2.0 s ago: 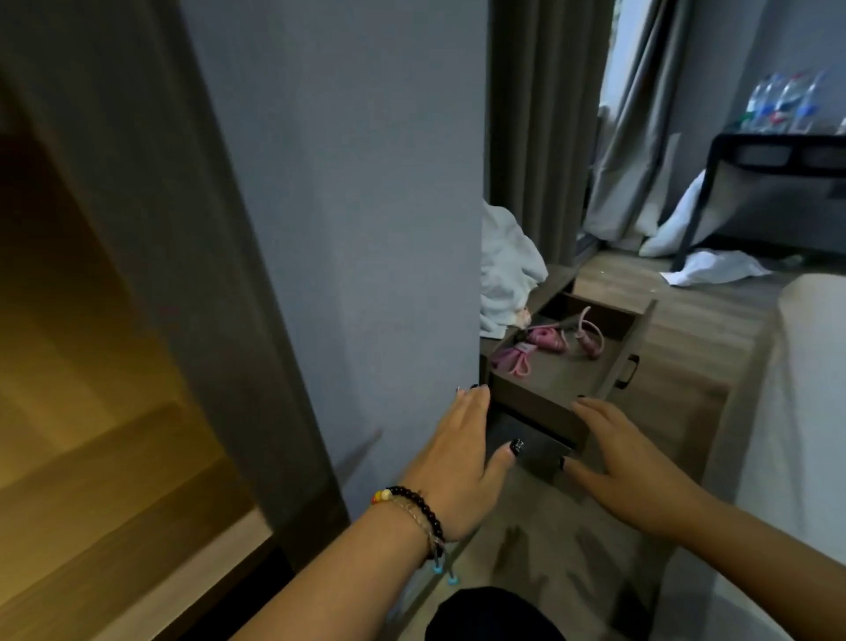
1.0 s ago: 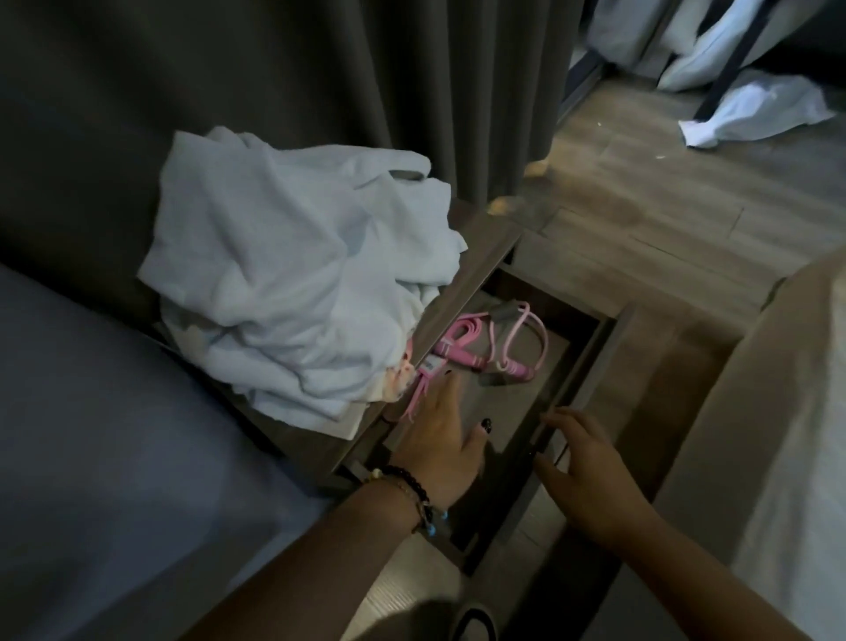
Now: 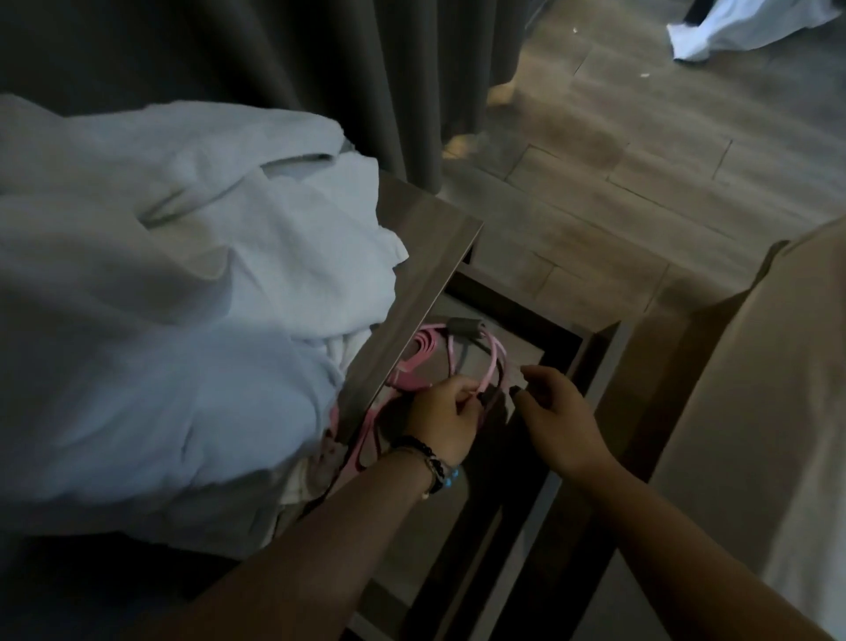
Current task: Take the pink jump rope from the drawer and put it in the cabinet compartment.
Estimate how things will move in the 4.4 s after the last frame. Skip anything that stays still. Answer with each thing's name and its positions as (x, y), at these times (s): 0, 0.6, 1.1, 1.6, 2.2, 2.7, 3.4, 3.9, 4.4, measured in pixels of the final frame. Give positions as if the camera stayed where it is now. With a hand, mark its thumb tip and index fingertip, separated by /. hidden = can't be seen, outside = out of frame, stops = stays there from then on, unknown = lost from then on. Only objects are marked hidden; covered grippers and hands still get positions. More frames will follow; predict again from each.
pink jump rope with grey sleeve: (473, 357) (500, 397) (516, 372) (524, 409) (602, 372) (799, 367) (690, 404) (590, 388) (554, 377)
folded pink resistance band with label: (397, 381) (397, 381) (397, 381) (403, 390) (497, 398) (765, 412) (662, 457) (580, 450) (538, 446)
wooden nightstand drawer: (469, 456) (469, 456) (469, 456) (469, 456) (469, 456) (469, 456) (464, 440) (428, 391) (401, 381)
left hand: (474, 397)/(491, 391) (483, 425)/(510, 394) (422, 438)/(411, 401) (404, 427)/(376, 393) (519, 443)/(490, 396) (661, 448)/(630, 381) (548, 480)/(565, 414) (426, 482)/(451, 422) (371, 451)/(369, 399)
right hand: (515, 390)/(518, 362) (502, 362)/(484, 384) (544, 393)/(535, 370) (554, 424)/(545, 399) (624, 393)/(609, 373) (812, 433)/(802, 438) (691, 464)/(680, 439) (594, 452)/(584, 434) (544, 451)/(533, 422)

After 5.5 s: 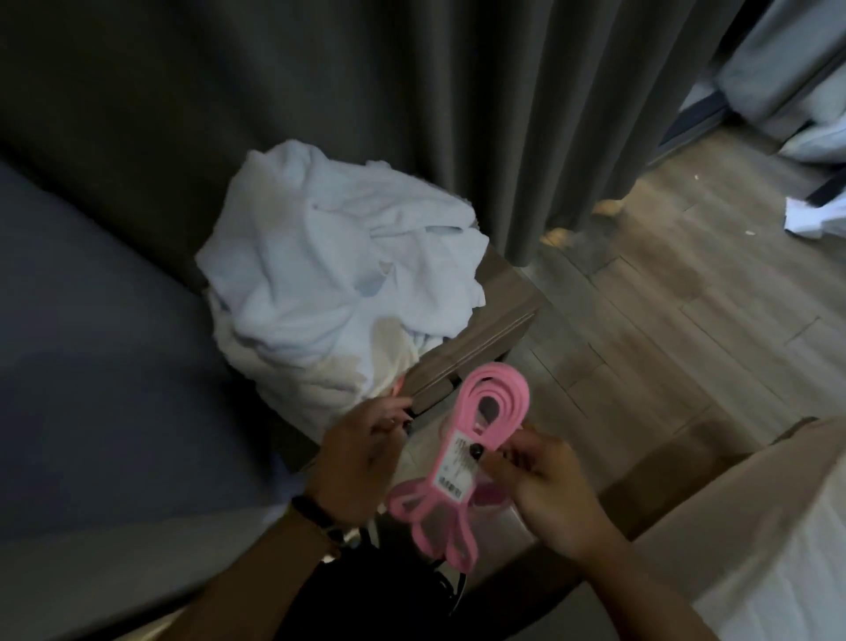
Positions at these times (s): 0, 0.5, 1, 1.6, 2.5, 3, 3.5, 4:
pink jump rope with grey sleeve: (486, 492) (351, 623) hidden hidden hidden hidden outside outside
folded pink resistance band with label: (461, 463) (216, 622) hidden hidden hidden hidden outside outside
left hand: (406, 423)/(409, 407) (343, 613)/(304, 498) unknown
right hand: (480, 453)/(467, 458) (292, 506)/(289, 588) unknown

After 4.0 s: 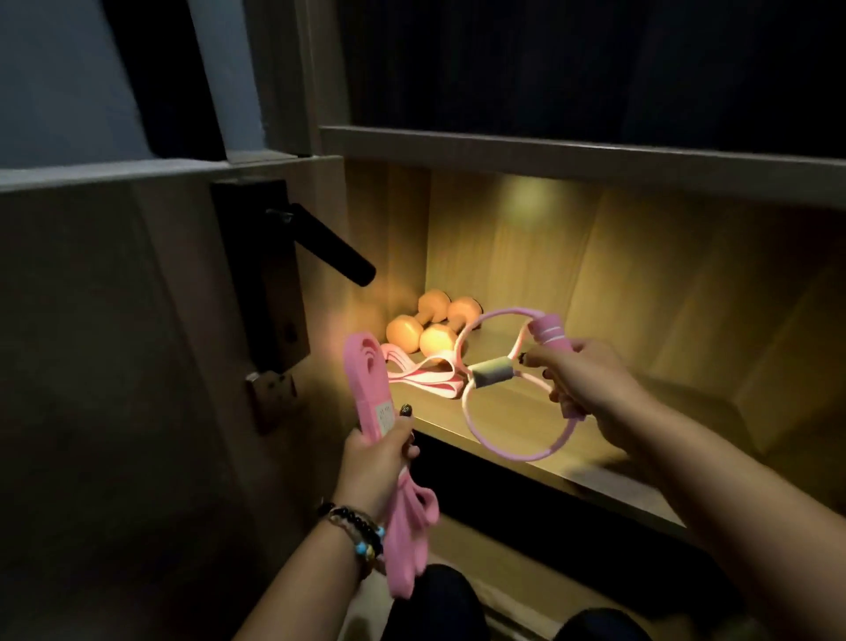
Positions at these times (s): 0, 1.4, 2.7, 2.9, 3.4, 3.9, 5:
pink jump rope with grey sleeve: (516, 378) (582, 422) (560, 413) (559, 414) (556, 417) (549, 420) (568, 412)
folded pink resistance band with label: (386, 443) (513, 373) (499, 352) (495, 352) (489, 352) stops
left hand: (413, 420)/(412, 428) (524, 383)/(503, 360) (497, 358)/(489, 352) (492, 360)/(483, 352) (490, 357)/(480, 350) (513, 380)/(516, 363) (531, 400)/(541, 408)
right hand: (518, 355)/(528, 362) (590, 409)/(591, 418) (575, 411)/(580, 415) (574, 415)/(577, 418) (568, 421)/(576, 412) (559, 418)/(566, 418) (586, 428)/(584, 405)

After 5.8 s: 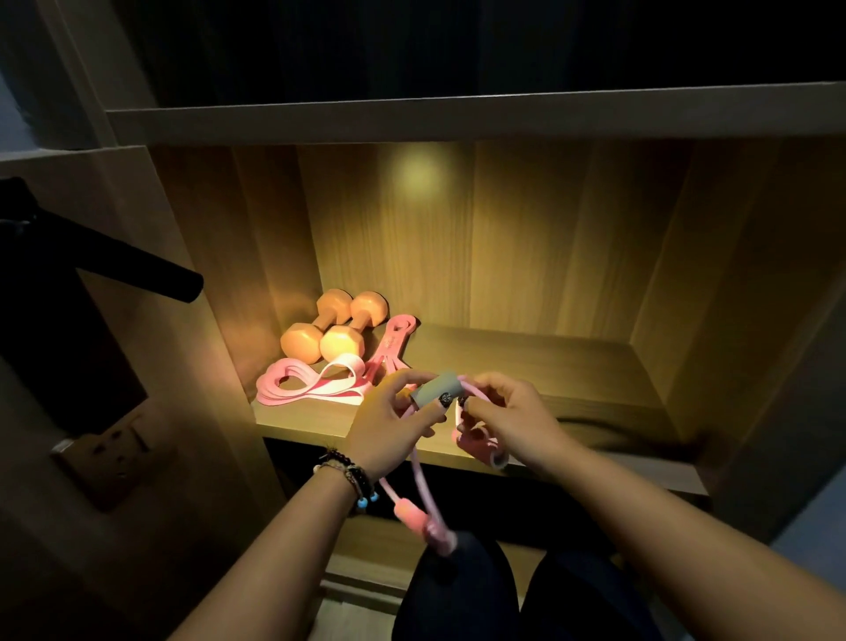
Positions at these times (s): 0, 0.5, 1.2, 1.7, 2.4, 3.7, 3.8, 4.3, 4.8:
pink jump rope with grey sleeve: (439, 430) (430, 421) (454, 425) (393, 422) (341, 342) (307, 244) (287, 268) (288, 352) (291, 341)
left hand: (442, 405)/(440, 380) (433, 421)/(433, 397) (429, 393)/(431, 367) (359, 382)/(385, 376) (285, 371)/(293, 359) (290, 397)/(273, 375) (290, 406)/(273, 379) (267, 394)/(264, 372) (261, 382)/(262, 371)
right hand: (466, 402)/(456, 393) (482, 415)/(472, 396) (477, 415)/(473, 377) (427, 483)/(413, 437) (373, 364)/(359, 340) (318, 251)/(329, 218) (302, 278)/(303, 244) (287, 371)/(281, 358) (270, 383)/(283, 363)

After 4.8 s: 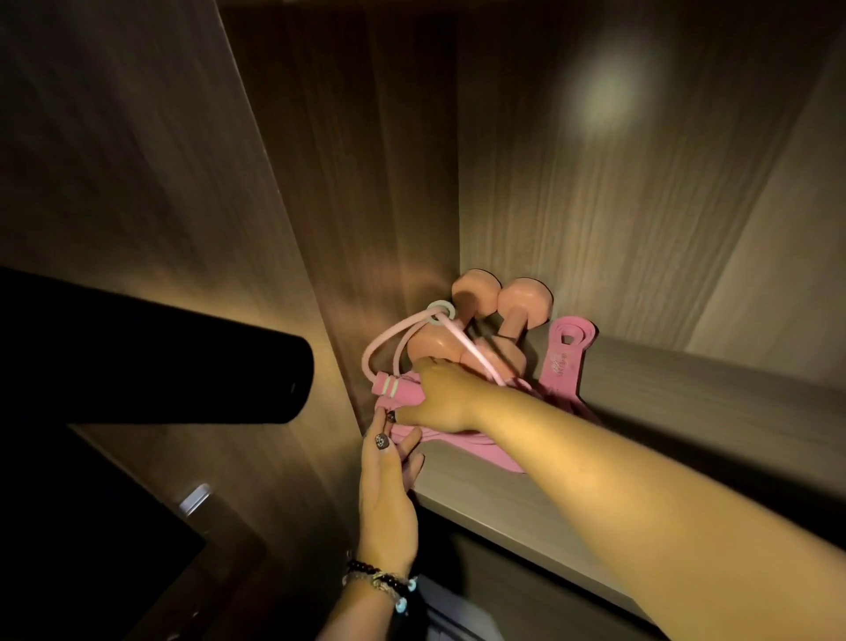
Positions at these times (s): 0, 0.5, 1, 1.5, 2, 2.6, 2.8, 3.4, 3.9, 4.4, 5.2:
pink jump rope with grey sleeve: (426, 357) (443, 363) (425, 394) (422, 409) (422, 409) (430, 413) stops
left hand: (385, 427)/(384, 400) (415, 395)/(369, 353) (417, 422)/(412, 401) (434, 484)/(395, 424) (427, 503)/(389, 456) (489, 570)/(417, 479) (530, 632)/(451, 501) outside unknown
right hand: (393, 416)/(410, 381) (432, 424)/(415, 392) (464, 402)/(465, 372) (459, 456)/(428, 440) (453, 472)/(433, 412) (521, 555)/(512, 482) outside/(582, 512) outside unknown

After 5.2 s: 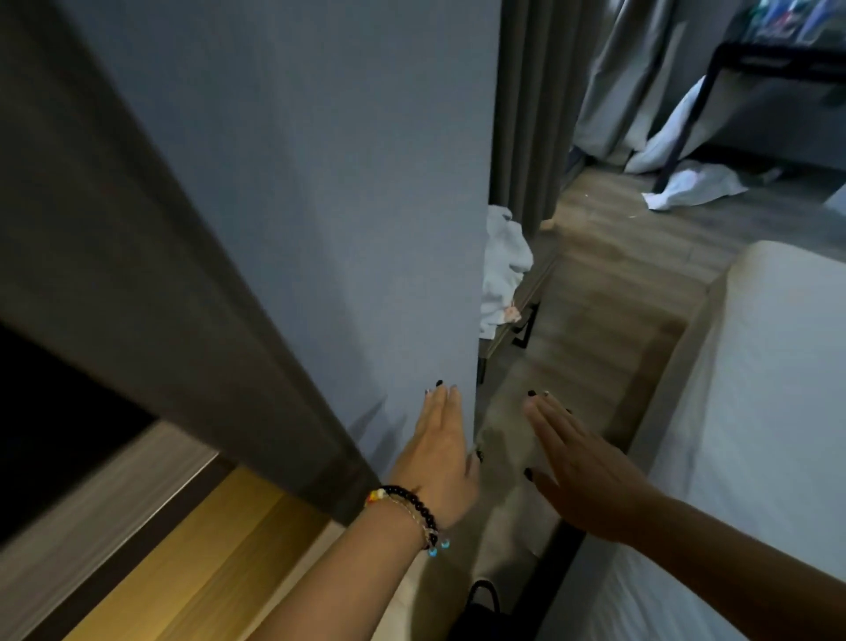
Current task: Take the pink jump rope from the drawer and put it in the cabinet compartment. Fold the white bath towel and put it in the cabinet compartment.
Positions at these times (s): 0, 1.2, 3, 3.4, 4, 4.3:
white bath towel: (501, 268) (501, 268) (473, 202) (483, 135) (493, 85) (490, 113)
left hand: (477, 443)/(451, 374) (536, 259)/(512, 221) (449, 114)/(441, 118) (496, 2)/(462, 19) outside outside
right hand: (519, 463)/(528, 391) (588, 241)/(582, 211) (496, 140)/(462, 123) (470, 30)/(491, 28) outside outside

